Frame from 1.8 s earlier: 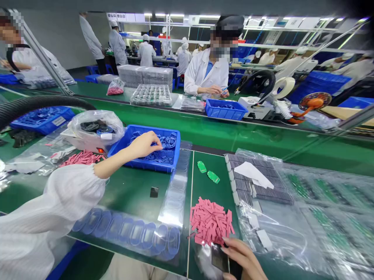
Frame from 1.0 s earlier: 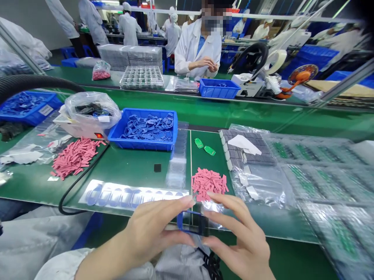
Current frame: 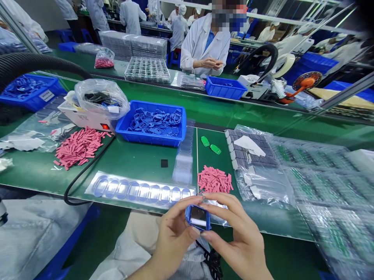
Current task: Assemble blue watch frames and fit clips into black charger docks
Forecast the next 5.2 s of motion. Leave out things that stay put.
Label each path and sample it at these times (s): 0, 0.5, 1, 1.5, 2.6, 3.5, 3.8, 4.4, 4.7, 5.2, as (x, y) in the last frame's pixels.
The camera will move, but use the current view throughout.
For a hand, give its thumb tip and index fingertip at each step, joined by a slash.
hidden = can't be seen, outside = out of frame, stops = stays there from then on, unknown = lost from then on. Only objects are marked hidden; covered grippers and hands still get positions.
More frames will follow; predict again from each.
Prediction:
blue watch frame: (198, 217) (158, 190) (160, 169) (157, 167) stops
dark LCD screen: (199, 215) (158, 190) (160, 169) (157, 167) stops
stack of white backlight panels: hidden hidden hidden hidden (250, 170) (270, 190) (273, 196) (299, 208) (229, 156) (204, 153)
left hand: (198, 227)/(199, 202) (151, 188)/(160, 179) (156, 164)/(161, 161) (152, 164)/(157, 158) (150, 161)/(159, 158) (150, 162)/(159, 158) (150, 163)/(158, 158) (151, 162)/(160, 158) (152, 163)/(159, 159) (152, 165)/(158, 160)
right hand: (203, 228)/(202, 209) (190, 213)/(187, 199) (267, 208)/(263, 198) (252, 185)/(254, 183) (239, 166)/(245, 162) (261, 187)/(269, 184) (263, 193)/(273, 191) (306, 209)/(288, 200) (228, 164)/(229, 150) (209, 155)/(202, 151)

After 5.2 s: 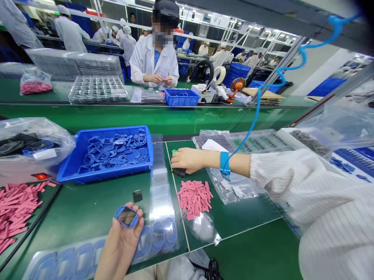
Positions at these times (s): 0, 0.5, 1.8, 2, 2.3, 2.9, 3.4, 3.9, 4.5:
blue watch frame: (127, 217) (126, 216) (127, 215) (127, 214) (127, 213) (129, 216) (132, 222) outside outside
dark LCD screen: (127, 217) (126, 216) (127, 215) (127, 214) (127, 213) (129, 216) (132, 222) outside outside
white backlight panel: hidden hidden (223, 183) (231, 183) (234, 194) (225, 188) (202, 185) (198, 261) hidden
white backlight panel: hidden hidden hidden (231, 187) (230, 191) (221, 186) (189, 169) stops
left hand: (119, 215)/(128, 203) (118, 215)/(127, 203) (117, 212)/(127, 201) (118, 212)/(128, 201) (117, 212)/(128, 200) (121, 215)/(129, 204) (123, 222)/(134, 209) outside outside
right hand: (184, 171)/(176, 169) (197, 163)/(189, 162) (216, 181)/(220, 180) (226, 183)/(229, 181) (229, 194)/(232, 191) (224, 190)/(222, 187) (198, 189)/(201, 188) (202, 268)/(207, 274) outside

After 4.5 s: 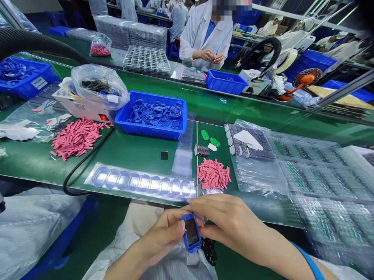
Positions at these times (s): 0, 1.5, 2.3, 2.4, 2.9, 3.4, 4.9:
blue watch frame: (191, 233) (178, 223) outside outside outside outside (80, 243)
dark LCD screen: (191, 232) (178, 222) outside outside outside outside (80, 243)
white backlight panel: hidden (193, 214) (143, 230) (135, 217) (72, 225) (12, 233) (132, 229)
left hand: (186, 224)/(199, 224) (172, 209)/(187, 214) outside/(77, 262) outside outside outside (63, 237)/(90, 223)
right hand: (196, 225)/(188, 214) (215, 214)/(211, 204) (149, 234)/(134, 221) (139, 221)/(129, 213) (73, 227)/(67, 225) (16, 229)/outside (138, 235)/(128, 214)

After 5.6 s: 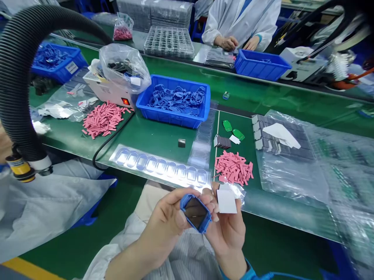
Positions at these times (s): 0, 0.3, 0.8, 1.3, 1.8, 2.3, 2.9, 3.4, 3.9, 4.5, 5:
blue watch frame: (196, 213) (194, 212) (191, 210) (198, 209) (207, 213) (211, 209) (209, 208) (209, 210) (209, 205) (208, 210) (202, 219)
white backlight panel: (226, 200) (238, 211) (196, 211) (197, 208) (207, 211) (211, 207) (209, 207) (209, 209) (209, 205) (207, 209) (199, 217)
pink connector strip: hidden hidden hidden hidden (248, 166) (256, 190) (225, 215) (214, 222) (220, 214) (219, 214) hidden
left hand: (185, 215)/(199, 195) (185, 215)/(196, 194) (188, 221)/(194, 195) (190, 202)/(201, 197) (200, 204)/(209, 200) (201, 199)/(213, 196) (201, 200)/(212, 195) (199, 202)/(211, 197) (202, 206)/(208, 190) (201, 224)/(206, 190) (198, 228)/(196, 218)
right hand: (238, 198)/(220, 192) (257, 219)/(233, 200) (198, 226)/(200, 213) (237, 203)/(240, 191) (242, 165)/(243, 165) (258, 187)/(259, 186) (234, 214)/(230, 216) (229, 218)/(218, 217) (211, 221)/(219, 201) (212, 221)/(218, 203) (201, 226)/(207, 214)

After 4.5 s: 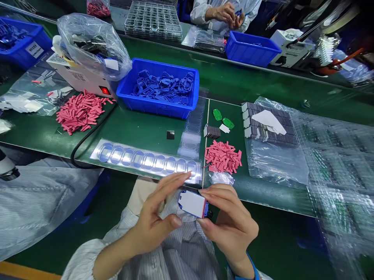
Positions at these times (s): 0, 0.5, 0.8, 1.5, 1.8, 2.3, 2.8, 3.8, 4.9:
blue watch frame: (193, 205) (188, 214) (182, 203) (155, 190) (153, 185) (152, 184) (156, 158) (105, 182) (110, 185)
dark LCD screen: hidden hidden (182, 204) (155, 190) (153, 185) (152, 184) (156, 158) (105, 182) (110, 185)
white backlight panel: (192, 204) (185, 212) hidden hidden hidden hidden hidden hidden hidden
clear sheet of blue faceplates: (146, 160) (146, 160) (146, 160) (146, 160) (146, 160) (146, 160) (142, 159) (152, 166) (177, 148)
left hand: (184, 221)/(191, 184) (184, 223)/(180, 215) (179, 195)/(189, 191) (152, 183)/(161, 182) (150, 177)/(159, 176) (146, 177)/(153, 174) (151, 154)/(157, 149) (93, 180)/(105, 172) (99, 183)/(110, 175)
right hand: (198, 214)/(204, 196) (188, 220)/(193, 208) (174, 227)/(188, 188) (182, 186)/(183, 168) (175, 189)/(181, 166) (183, 174)/(187, 156) (183, 179)/(186, 159) (190, 173)/(183, 167) (156, 191)/(150, 183)

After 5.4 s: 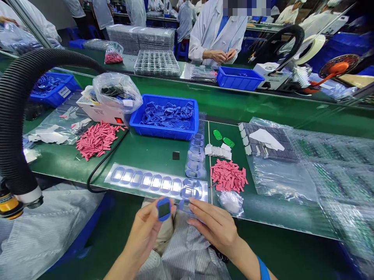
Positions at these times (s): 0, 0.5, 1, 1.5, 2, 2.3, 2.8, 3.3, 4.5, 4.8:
blue watch frame: (164, 208) (199, 204) (195, 195) (167, 212) outside (5, 255) (18, 266) (60, 224) (186, 196) (192, 202)
dark LCD screen: (164, 209) (199, 204) (195, 195) (167, 212) outside (5, 255) (18, 266) (60, 224) (185, 195) (193, 202)
blue watch faceplate: (186, 205) (194, 205) (203, 205) (234, 225) (57, 217) (43, 228) (56, 216) (75, 230) (233, 200) (213, 204)
left hand: (157, 205)/(164, 199) (197, 199)/(202, 194) (193, 190)/(199, 189) (160, 208)/(171, 200) outside (11, 255)/(9, 244) (23, 263)/(24, 244) (60, 226)/(68, 212) (175, 189)/(186, 185) (183, 199)/(194, 190)
right hand: (193, 219)/(188, 210) (207, 211)/(202, 200) (207, 211)/(202, 199) (233, 233)/(221, 210) (63, 208)/(54, 212) (51, 220)/(40, 227) (62, 204)/(50, 211) (76, 226)/(68, 236) (239, 203)/(223, 189) (210, 218)/(215, 195)

